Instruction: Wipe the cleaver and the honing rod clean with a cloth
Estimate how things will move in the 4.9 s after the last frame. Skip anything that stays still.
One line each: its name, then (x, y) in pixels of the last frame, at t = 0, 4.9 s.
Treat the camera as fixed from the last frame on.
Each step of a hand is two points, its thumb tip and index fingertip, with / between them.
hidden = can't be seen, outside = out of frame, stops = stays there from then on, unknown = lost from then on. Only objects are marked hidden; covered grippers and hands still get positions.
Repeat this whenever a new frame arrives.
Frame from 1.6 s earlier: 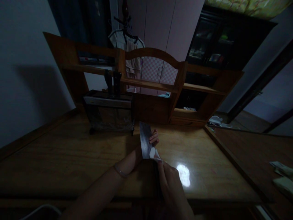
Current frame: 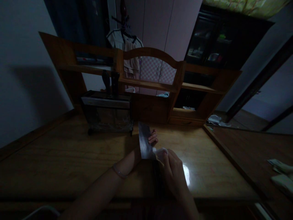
steel cleaver with black handle: (146, 150) (145, 134)
white wiping cloth: (160, 155) (142, 144)
left hand: (154, 132)/(150, 134) (149, 137)/(152, 133)
right hand: (165, 154)/(159, 156) (149, 154)/(139, 141)

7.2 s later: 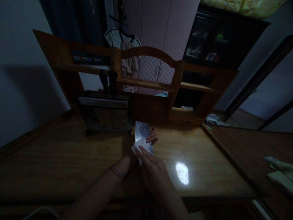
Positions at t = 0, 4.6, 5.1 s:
white wiping cloth: (141, 150) (140, 143) (142, 147)
right hand: (147, 165)/(136, 149) (144, 156)/(137, 140) (147, 162)/(140, 145)

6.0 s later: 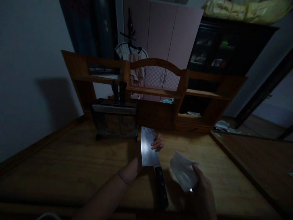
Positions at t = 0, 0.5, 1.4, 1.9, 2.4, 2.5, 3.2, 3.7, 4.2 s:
white wiping cloth: (184, 171) (181, 169) (159, 173) (162, 189) (164, 194) (163, 191) (163, 184) (167, 203) (167, 178)
left hand: (156, 139)/(154, 139) (157, 138)/(154, 140) (156, 138)/(156, 137) stops
right hand: (196, 166)/(188, 168) (188, 173)/(183, 165) (165, 188)/(159, 170) (171, 206)/(163, 186) (172, 212)/(164, 193) (170, 207)/(163, 188) (169, 201)/(163, 182) (177, 219)/(166, 202) (176, 196)/(169, 175)

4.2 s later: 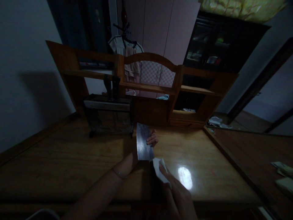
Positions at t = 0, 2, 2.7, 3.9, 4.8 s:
steel cleaver with black handle: (146, 152) (158, 150) (165, 148) (164, 151) (163, 150)
white wiping cloth: (161, 170) (182, 190) (166, 171) (169, 200) (160, 170)
left hand: (152, 134)/(153, 132) (152, 127)/(157, 131) (165, 135)/(163, 134) (165, 137)/(166, 136) (165, 139)/(165, 136)
right hand: (169, 187)/(163, 168) (186, 197)/(181, 180) (174, 187)/(169, 167) (177, 213)/(168, 196) (165, 187)/(157, 169)

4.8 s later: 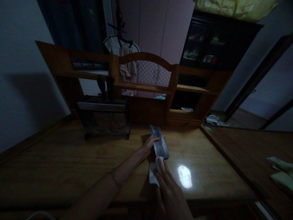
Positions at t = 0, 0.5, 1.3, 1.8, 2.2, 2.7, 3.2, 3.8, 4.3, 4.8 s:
white wiping cloth: (156, 171) (163, 196) (180, 181) (161, 186) (168, 203) (178, 201) (163, 173) (164, 193) (165, 195) (165, 197)
right hand: (161, 187)/(153, 169) (162, 216)/(159, 195) (187, 198)/(182, 177) (171, 200)/(161, 182) outside/(167, 199) (187, 218)/(179, 196) (171, 186)/(166, 168) (172, 209)/(164, 189) (171, 215)/(164, 193) (172, 219)/(164, 195)

